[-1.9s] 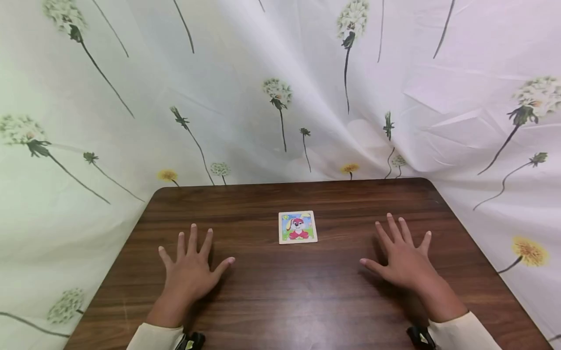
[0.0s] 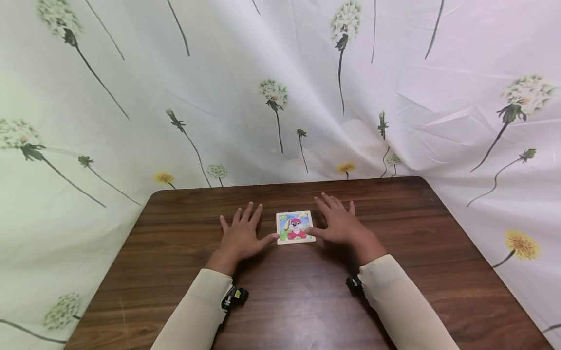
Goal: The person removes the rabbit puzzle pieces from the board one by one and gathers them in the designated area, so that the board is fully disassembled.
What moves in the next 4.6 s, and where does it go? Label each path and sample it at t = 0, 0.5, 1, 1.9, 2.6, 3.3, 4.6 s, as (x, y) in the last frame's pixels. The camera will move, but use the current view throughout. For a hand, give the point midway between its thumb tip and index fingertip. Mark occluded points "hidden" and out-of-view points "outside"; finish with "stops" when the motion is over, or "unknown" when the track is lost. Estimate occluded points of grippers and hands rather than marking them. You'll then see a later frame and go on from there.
left hand: (258, 218) (267, 222) (274, 229) (279, 235) (280, 241) stops
right hand: (300, 213) (292, 216) (283, 217) (279, 217) (274, 215) (271, 217) (272, 219)

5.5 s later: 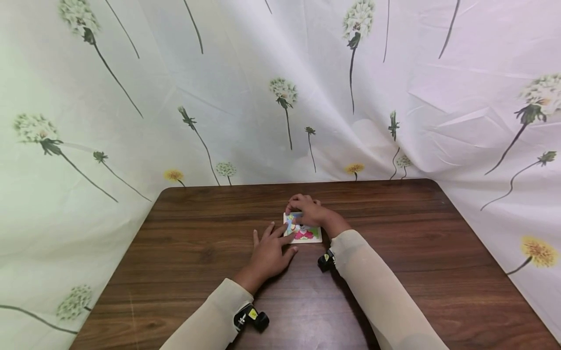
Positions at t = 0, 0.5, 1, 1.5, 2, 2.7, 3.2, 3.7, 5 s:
light blue and green corner puzzle piece: (290, 218) (291, 218) (291, 218) (290, 218) (291, 218) (298, 218) (315, 216) (329, 216) (329, 218)
right hand: (279, 219) (279, 218) (279, 217) (279, 217) (277, 215) (286, 214) (304, 212) (315, 213) (316, 217)

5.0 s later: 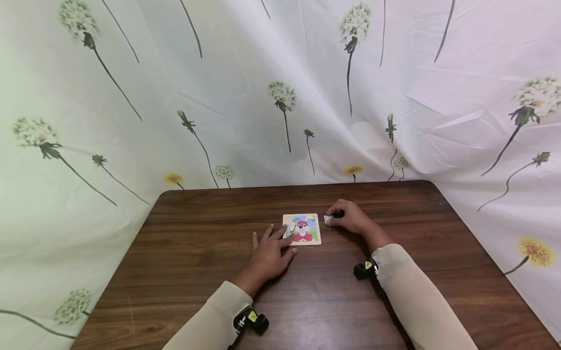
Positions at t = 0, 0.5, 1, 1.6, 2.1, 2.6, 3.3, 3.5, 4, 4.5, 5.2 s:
right hand: (315, 219) (315, 217) (312, 211) (298, 212) (290, 215) stops

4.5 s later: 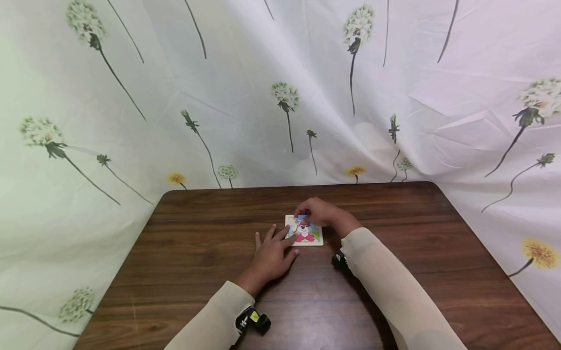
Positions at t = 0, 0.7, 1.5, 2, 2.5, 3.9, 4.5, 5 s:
blue and pink edge puzzle piece: (302, 221) (302, 220) (302, 220) (303, 220) (303, 220) (311, 211) (330, 215) (342, 217)
right hand: (288, 220) (290, 219) (290, 218) (292, 219) (293, 220) (299, 208) (319, 212) (331, 214)

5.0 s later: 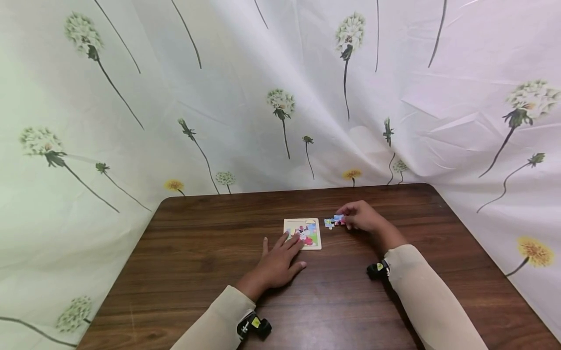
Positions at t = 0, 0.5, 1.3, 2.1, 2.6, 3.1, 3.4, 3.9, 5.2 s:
right hand: (328, 217) (330, 219) (330, 221) (326, 213) (305, 220) (298, 224) stops

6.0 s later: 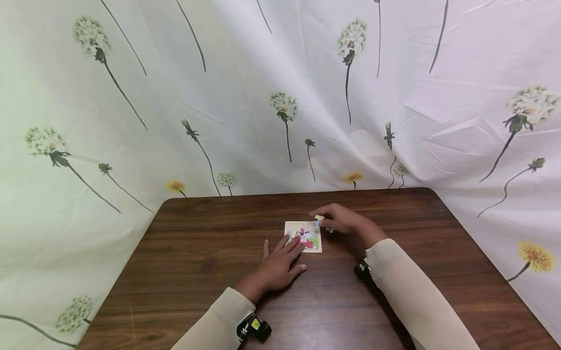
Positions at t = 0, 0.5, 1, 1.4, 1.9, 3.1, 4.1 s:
blue and yellow corner puzzle piece: (319, 221) (331, 224) (347, 221) (354, 222) (355, 223) stops
right hand: (303, 219) (322, 221) (336, 218) (343, 218) (345, 220) (346, 219) (329, 211)

